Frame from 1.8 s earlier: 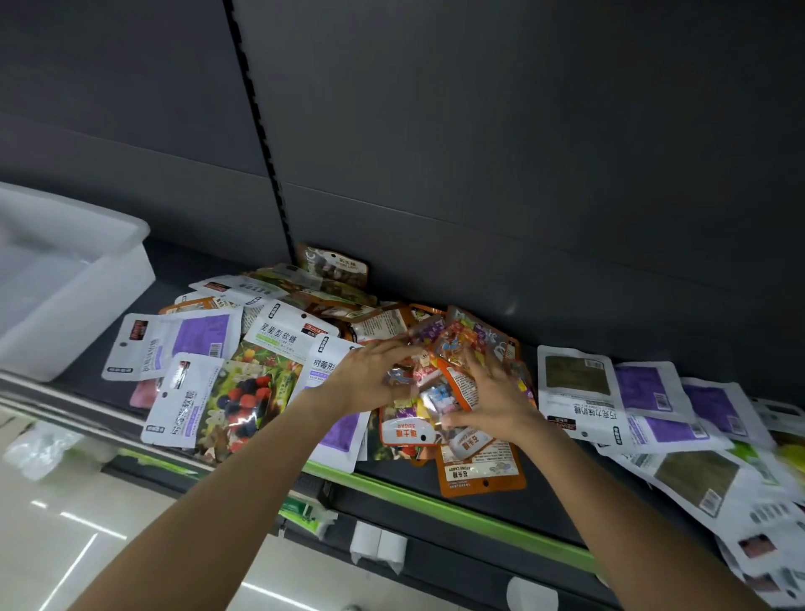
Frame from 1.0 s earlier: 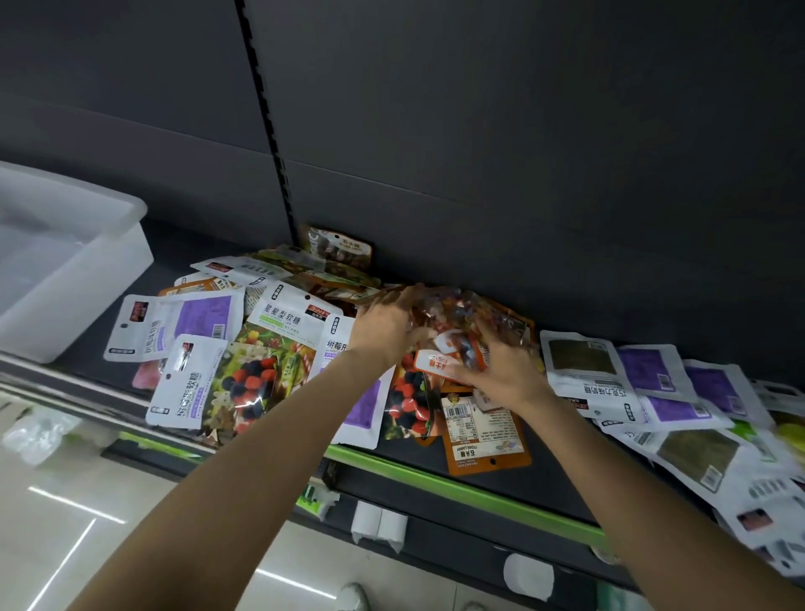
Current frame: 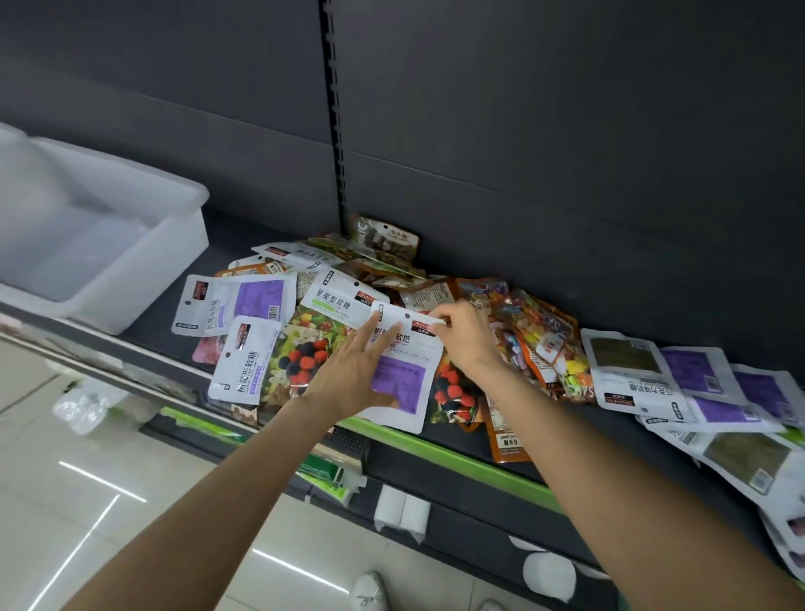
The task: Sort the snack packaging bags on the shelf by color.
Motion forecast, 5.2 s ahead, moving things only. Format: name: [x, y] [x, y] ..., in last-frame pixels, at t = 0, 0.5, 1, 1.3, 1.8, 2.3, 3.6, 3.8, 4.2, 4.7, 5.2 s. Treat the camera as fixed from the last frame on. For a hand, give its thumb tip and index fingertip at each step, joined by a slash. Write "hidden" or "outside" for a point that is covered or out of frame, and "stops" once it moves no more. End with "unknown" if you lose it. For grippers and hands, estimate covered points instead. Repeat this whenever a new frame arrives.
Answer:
white and purple raspberry gummy pouch: [399, 369] [487, 372] [501, 372] [561, 367] [763, 408] [790, 415] outside stops
white and purple raspberry gummy pouch: [455, 393] [404, 381] [423, 343] [500, 346] [703, 414] [700, 448] [688, 467] stops
orange-edged bag of colorful candy: hidden [418, 338] [418, 338] [418, 338] [418, 338] [418, 338] [434, 352] [435, 348] [436, 285] [489, 321] [473, 344]
left hand: [402, 399]/[397, 316] [402, 382]/[404, 325] [426, 280]/[424, 270] [527, 284]/[529, 278] [716, 371]/[717, 346] [647, 414]/[652, 371] [421, 371]/[426, 309] [418, 365]/[433, 304] [412, 288]/[426, 246] [511, 331]/[523, 291] [489, 343]/[498, 286]
right hand: [436, 318]/[428, 308] [545, 348]/[539, 343] [558, 352]/[556, 351] [613, 349]/[607, 347] outside [752, 432]/[756, 384] [490, 378]/[499, 324] [507, 364]/[517, 321] [492, 349]/[527, 316] [536, 340]/[550, 297] [520, 341]/[521, 317]

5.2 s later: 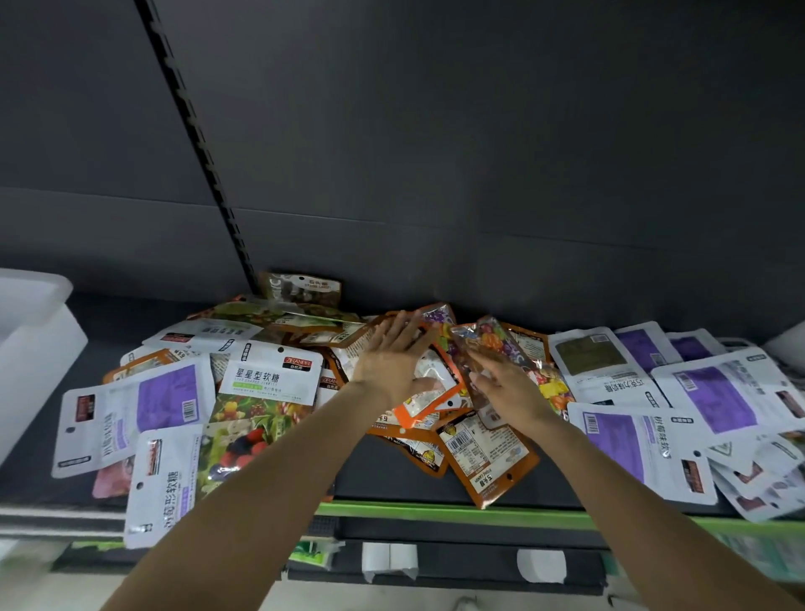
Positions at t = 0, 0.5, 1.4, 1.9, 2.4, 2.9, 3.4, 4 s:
orange-edged bag of colorful candy: [425, 382] [430, 368] [444, 333] [433, 335] [435, 348] hidden hidden hidden
orange-edged bag of brown candy: [369, 341] [369, 341] [385, 355] [389, 354] [381, 302] [428, 337] [463, 341] [484, 345]
white and purple gummy pouch: [163, 485] [163, 485] [163, 485] [163, 485] [163, 485] [163, 485] [163, 485] [261, 576]
left hand: [440, 376]/[435, 316] [405, 386]/[426, 341] [383, 393]/[390, 349] [382, 360]/[387, 345] [316, 299]/[325, 300] [431, 397]/[450, 379] [303, 342]/[341, 309] [366, 354]/[362, 320]
right hand: [470, 368]/[465, 341] [422, 395]/[439, 332] [439, 372]/[455, 314] [411, 396]/[426, 322] [432, 385]/[430, 343] [461, 338]/[451, 306] [400, 367]/[401, 314] [426, 372]/[420, 329]

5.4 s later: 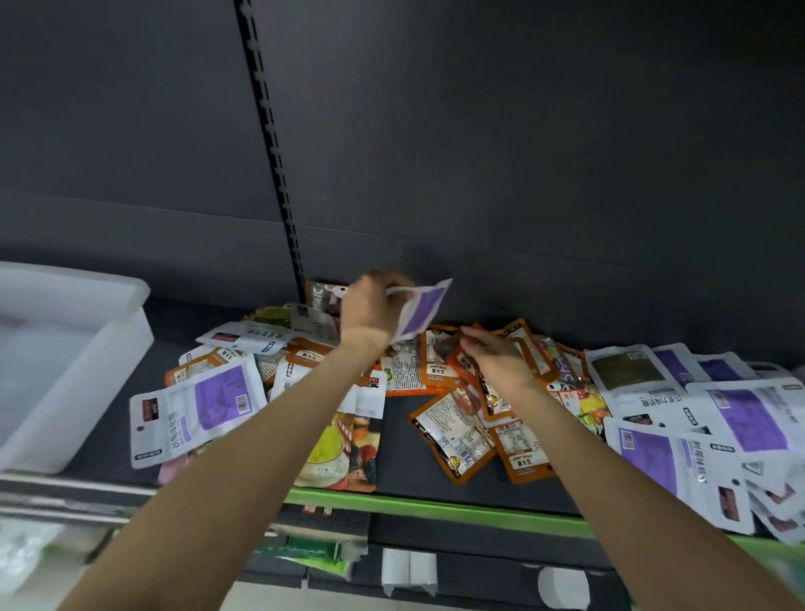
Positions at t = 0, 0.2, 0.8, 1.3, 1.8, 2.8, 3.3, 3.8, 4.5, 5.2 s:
white and purple raspberry gummy pouch: [415, 309] [472, 332] [622, 405] [649, 391] [635, 387] [635, 387] [635, 387] [635, 387] [635, 387] hidden
white and green star gummy pouch: [248, 336] [248, 336] [248, 336] [248, 336] [248, 336] [262, 315] [269, 320] [217, 283] [465, 368] [627, 384]
orange-edged Mosaic candy bag: hidden [321, 354] [321, 354] [321, 354] [331, 348] [350, 339] [353, 335] [369, 330] [412, 422] [412, 422]
left hand: [406, 286]/[411, 288] [476, 336]/[482, 333] [582, 426]/[586, 369] [561, 423]/[548, 366] [366, 369]/[365, 350] [253, 314]/[263, 310] [244, 304]/[252, 304] [189, 262]/[199, 262] [408, 394]/[424, 346] [521, 403]/[528, 357]
right hand: [461, 333]/[459, 325] [502, 320]/[498, 311] [679, 409]/[661, 381] [654, 443]/[649, 390] [457, 375]/[448, 338] [364, 322]/[364, 320] [371, 313]/[369, 299] [368, 333]/[367, 286] [508, 384]/[499, 372] [605, 416]/[601, 388]

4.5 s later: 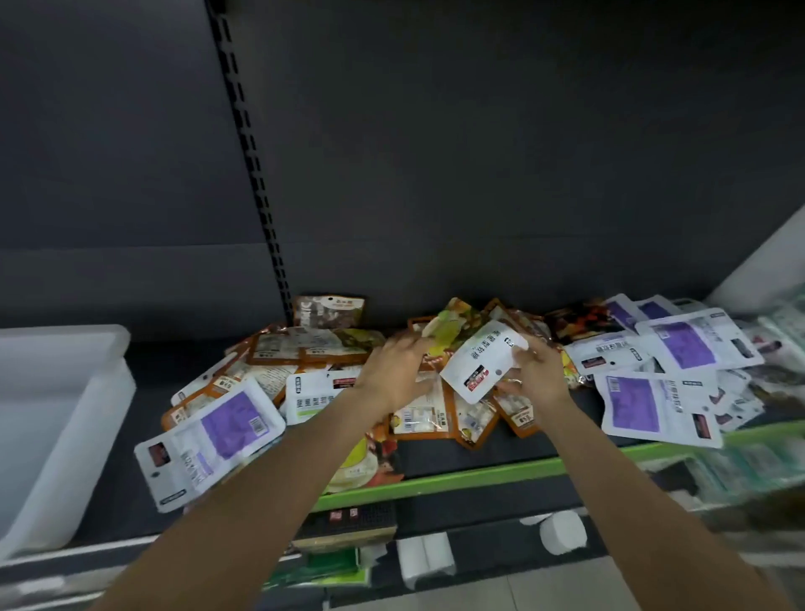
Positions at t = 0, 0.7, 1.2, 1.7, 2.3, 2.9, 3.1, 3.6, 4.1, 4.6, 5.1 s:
white and green star gummy pouch: [469, 349] [597, 336] [601, 338] [601, 338] [601, 338] hidden hidden hidden hidden hidden hidden
white and purple raspberry gummy pouch: [210, 442] [210, 442] [210, 442] [247, 432] [257, 372] [471, 332] [540, 328] [604, 342] [623, 340] [631, 358] [632, 380]
white and green star gummy pouch: [333, 422] [333, 422] [333, 422] [348, 428] [343, 402] [526, 344] [602, 339] [599, 338] [597, 337] [592, 348] [574, 355]
left hand: [433, 379]/[436, 334] [523, 368]/[519, 329] [371, 378]/[372, 355] [266, 447]/[245, 379] [235, 352]/[245, 350] [459, 303]/[468, 302] [536, 299]/[541, 301] [599, 347]/[602, 334] [568, 373]/[543, 338] [564, 379]/[548, 337] [521, 350]/[518, 327]
right hand: [517, 350]/[505, 343] [589, 364]/[580, 343] [453, 362]/[447, 332] [344, 443]/[358, 361] [394, 354]/[388, 349] [572, 354]/[583, 348] [644, 350]/[648, 334] [635, 327]/[656, 289] [613, 351]/[600, 312] [584, 371]/[571, 338] [572, 353]/[559, 323]

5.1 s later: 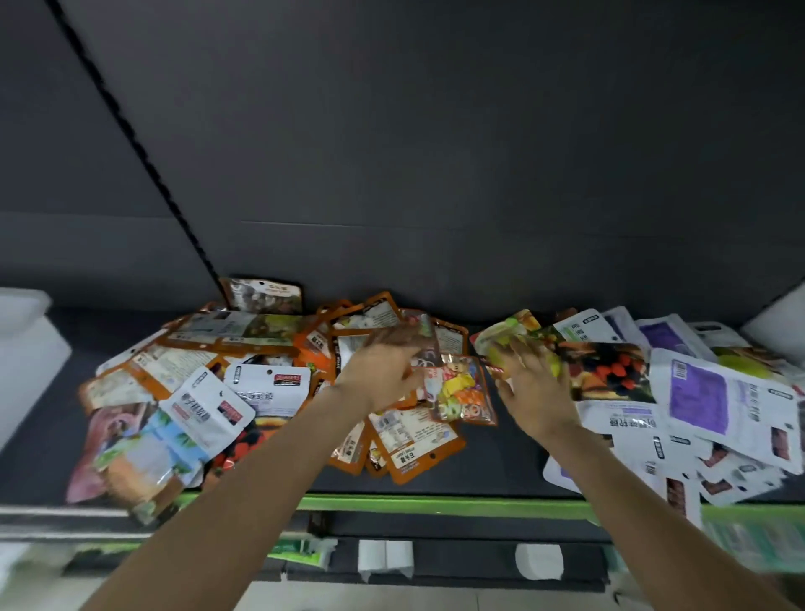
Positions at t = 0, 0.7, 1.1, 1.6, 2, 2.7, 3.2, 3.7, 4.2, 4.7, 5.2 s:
white and green star gummy pouch: [503, 376] [448, 389] [448, 389] [448, 389] [448, 389] [448, 389] [448, 389] hidden hidden hidden hidden
white and green star gummy pouch: [245, 328] [245, 328] [229, 286] [217, 327] [228, 352] [246, 377] [226, 334] [512, 361] [556, 355] hidden hidden
blue and white coconut gummy pouch: [176, 441] [176, 441] [176, 441] [176, 441] [169, 441] [115, 397] [122, 303] [334, 330] [487, 350] [524, 345] [528, 349]
left hand: [425, 366]/[433, 336] [169, 363]/[182, 320] [152, 353]/[172, 330] [125, 386]/[137, 347] [151, 390]/[167, 368] [72, 349]/[69, 345] [73, 279]/[85, 281] [401, 279]/[406, 278] [470, 388]/[481, 349] [429, 399]/[434, 345] [486, 397]/[500, 347]
right hand: [499, 373]/[492, 335] [239, 351]/[243, 309] [229, 284]/[239, 303] [216, 341]/[222, 333] [234, 376]/[230, 359] [185, 379]/[185, 338] [237, 281]/[239, 297] [565, 375]/[563, 359] [510, 363]/[502, 349] [521, 385]/[523, 341] [567, 458]/[538, 367]

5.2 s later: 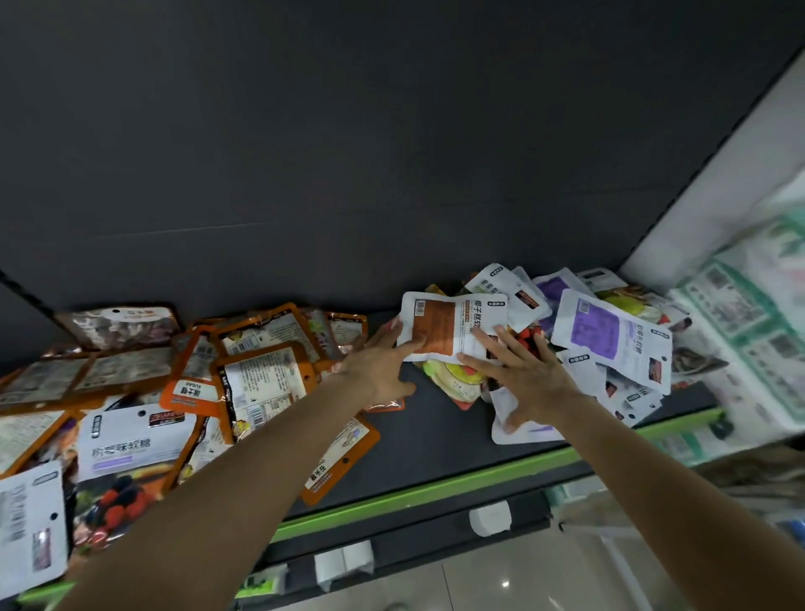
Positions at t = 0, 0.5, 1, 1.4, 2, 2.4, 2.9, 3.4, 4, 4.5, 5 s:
blue and white coconut gummy pouch: [453, 326] [486, 319] [457, 335] stops
pink and white chocolate candy pouch: [30, 529] [30, 529] [30, 529] [30, 529] [30, 529] [30, 529] [9, 543] [13, 534] [2, 514] outside [107, 328]
white and purple raspberry gummy pouch: [126, 476] [126, 476] [126, 476] [126, 476] [126, 476] [126, 476] [126, 476] [126, 476] [66, 500] outside [168, 371]
brown Mosaic candy bag: [123, 326] [123, 326] [123, 326] [123, 326] [123, 326] [123, 326] [112, 328] [86, 380] [61, 427] stops
left hand: [414, 384]/[422, 330] [423, 374]/[432, 335] [206, 407]/[205, 365] [156, 436]/[142, 365] [66, 456]/[64, 390] [153, 442]/[148, 374] [7, 491]/outside outside outside outside [11, 325]/[23, 332]
right hand: [501, 427]/[461, 344] [508, 405]/[490, 340] [261, 405]/[271, 337] [254, 385]/[265, 338] [245, 372]/[237, 317] [215, 402]/[219, 334] [79, 401]/[75, 334] [109, 393]/[89, 364] [59, 458]/[71, 409] [22, 449]/[20, 453] [213, 351]/[212, 352]

